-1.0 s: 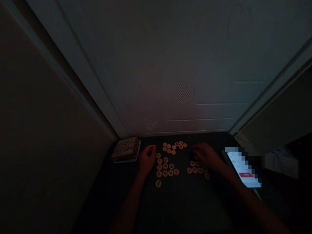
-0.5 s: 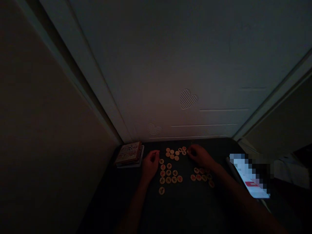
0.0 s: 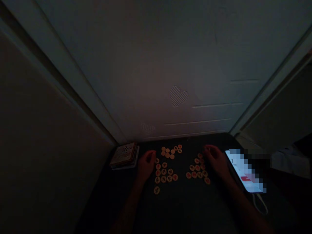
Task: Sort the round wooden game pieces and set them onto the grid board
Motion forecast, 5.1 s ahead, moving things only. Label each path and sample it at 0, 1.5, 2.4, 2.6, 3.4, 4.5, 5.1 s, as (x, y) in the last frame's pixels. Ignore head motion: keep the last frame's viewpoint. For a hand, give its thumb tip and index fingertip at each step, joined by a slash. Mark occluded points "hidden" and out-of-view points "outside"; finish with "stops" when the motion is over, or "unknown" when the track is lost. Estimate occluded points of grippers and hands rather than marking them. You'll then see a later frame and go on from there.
round wooden game piece: (206, 148) hidden (185, 173) (183, 175) stops
round wooden game piece: (172, 157) (173, 155) (173, 156) (174, 156) (179, 155) (176, 170) (176, 170)
left hand: (155, 154)/(157, 152) (174, 158)/(176, 157) (173, 158)/(174, 157) (173, 157)/(173, 156) (181, 155)/(178, 153) (177, 169)/(178, 168) (166, 153)/(168, 151)
right hand: (205, 150)/(205, 147) (202, 155)/(197, 152) (186, 176)/(184, 175) (185, 180)/(184, 177) (201, 157)/(198, 157) (209, 151)/(206, 150) (210, 150)/(207, 150)

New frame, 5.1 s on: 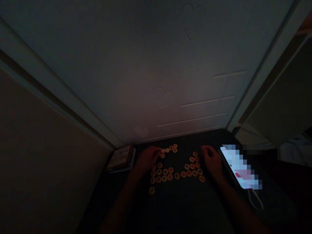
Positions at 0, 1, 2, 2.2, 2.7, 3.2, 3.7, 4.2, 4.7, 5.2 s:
round wooden game piece: (163, 156) (169, 151) (180, 167) stops
round wooden game piece: (175, 150) (175, 150) (175, 150) (175, 150) (175, 150) (175, 150) (175, 150) (183, 150) (185, 159) (185, 159)
left hand: (160, 154)/(162, 152) (169, 150)/(170, 157) (181, 166)/(182, 166) (181, 166)/(183, 166) (175, 159)/(176, 160) (149, 154)/(152, 152) stops
right hand: (203, 148)/(201, 148) (203, 148)/(201, 148) (194, 155)/(192, 155) (195, 154)/(193, 154) (198, 153)/(196, 153) (185, 155)/(182, 153) (175, 153)/(173, 150) (183, 151)/(181, 149) (186, 158)/(185, 158) (185, 159)/(184, 160)

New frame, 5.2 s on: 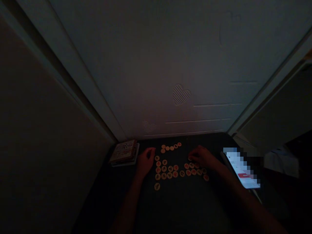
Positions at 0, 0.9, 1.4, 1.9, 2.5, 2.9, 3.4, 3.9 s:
round wooden game piece: (163, 151) (163, 151) (163, 151) (163, 147) (164, 146) (169, 149) (170, 156) (172, 159)
left hand: (154, 150)/(156, 150) (165, 154)/(164, 150) (165, 153)/(164, 151) (166, 149)/(164, 144) (160, 144)/(164, 142) (169, 145)/(167, 144) (173, 156)/(173, 155) (174, 159)/(174, 158)
right hand: (191, 157)/(189, 159) (207, 148)/(204, 145) (210, 147)/(206, 146) stops

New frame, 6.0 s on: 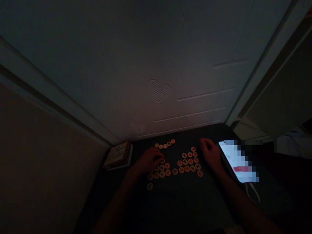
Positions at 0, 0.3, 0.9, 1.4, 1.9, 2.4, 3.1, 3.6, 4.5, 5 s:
round wooden game piece: (173, 141) (173, 141) (173, 141) (173, 141) (172, 142) (176, 143) (174, 143) (157, 155) stops
left hand: (162, 160)/(164, 158) (158, 153)/(160, 152) (144, 148)/(146, 147) (147, 152)/(150, 150) (147, 151)/(149, 149) (145, 151)/(148, 149) (146, 151)/(148, 149) (146, 151)/(148, 149) (146, 151)/(148, 150) (155, 149)/(158, 144)
right hand: (202, 141)/(200, 140) (203, 141)/(200, 140) (202, 142)/(200, 141) (194, 142)/(194, 141) (173, 145)/(170, 141) (176, 146)/(172, 144) (173, 144)/(172, 143) (157, 154)/(156, 154) (180, 141)/(179, 142) (196, 142)/(194, 142)

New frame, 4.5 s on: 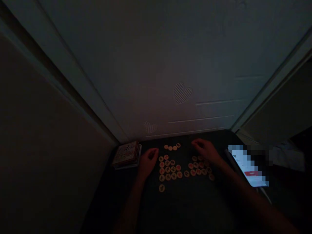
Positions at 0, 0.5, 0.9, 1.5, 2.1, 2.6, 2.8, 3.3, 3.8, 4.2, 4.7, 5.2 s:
round wooden game piece: (166, 147) (166, 147) (166, 146) (175, 144) (185, 142) (197, 149) (197, 150) stops
round wooden game piece: (170, 148) (170, 148) (170, 148) (170, 148) (170, 148) (170, 148) (170, 148) (171, 148) (171, 147) (166, 142) (161, 149) (161, 151)
left hand: (157, 151)/(158, 150) (166, 149)/(169, 145) (168, 147)/(167, 145) (168, 144)/(169, 143) (187, 142)/(185, 139) (198, 149)/(198, 149) (198, 150)/(198, 149) (192, 145)/(194, 143) (173, 148)/(174, 147) (168, 143)/(169, 142) (164, 147)/(163, 148) (164, 150)/(162, 150)
right hand: (193, 143)/(191, 144) (208, 145)/(205, 146) (210, 144)/(206, 145) (210, 144)/(206, 144) stops

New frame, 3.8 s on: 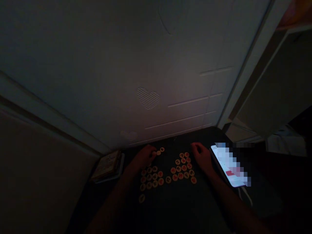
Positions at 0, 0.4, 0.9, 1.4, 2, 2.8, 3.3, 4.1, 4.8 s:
round wooden game piece: (155, 153) (147, 150) (143, 157) (144, 159) stops
round wooden game piece: (162, 150) (162, 150) (162, 150) (162, 150) (162, 150) (162, 151) (163, 151) (173, 142) (185, 148)
left hand: (156, 155)/(158, 152) (148, 151)/(150, 149) (145, 155)/(146, 155) (145, 158)/(146, 158) (143, 158)/(143, 157) (138, 158)/(141, 156) stops
right hand: (193, 145)/(191, 145) (193, 144)/(192, 145) (194, 145)/(192, 145) (194, 144)/(192, 145) (195, 145)/(193, 146) (163, 153)/(159, 151) (167, 154)/(163, 152) (173, 143)/(173, 145) (186, 146)/(186, 147)

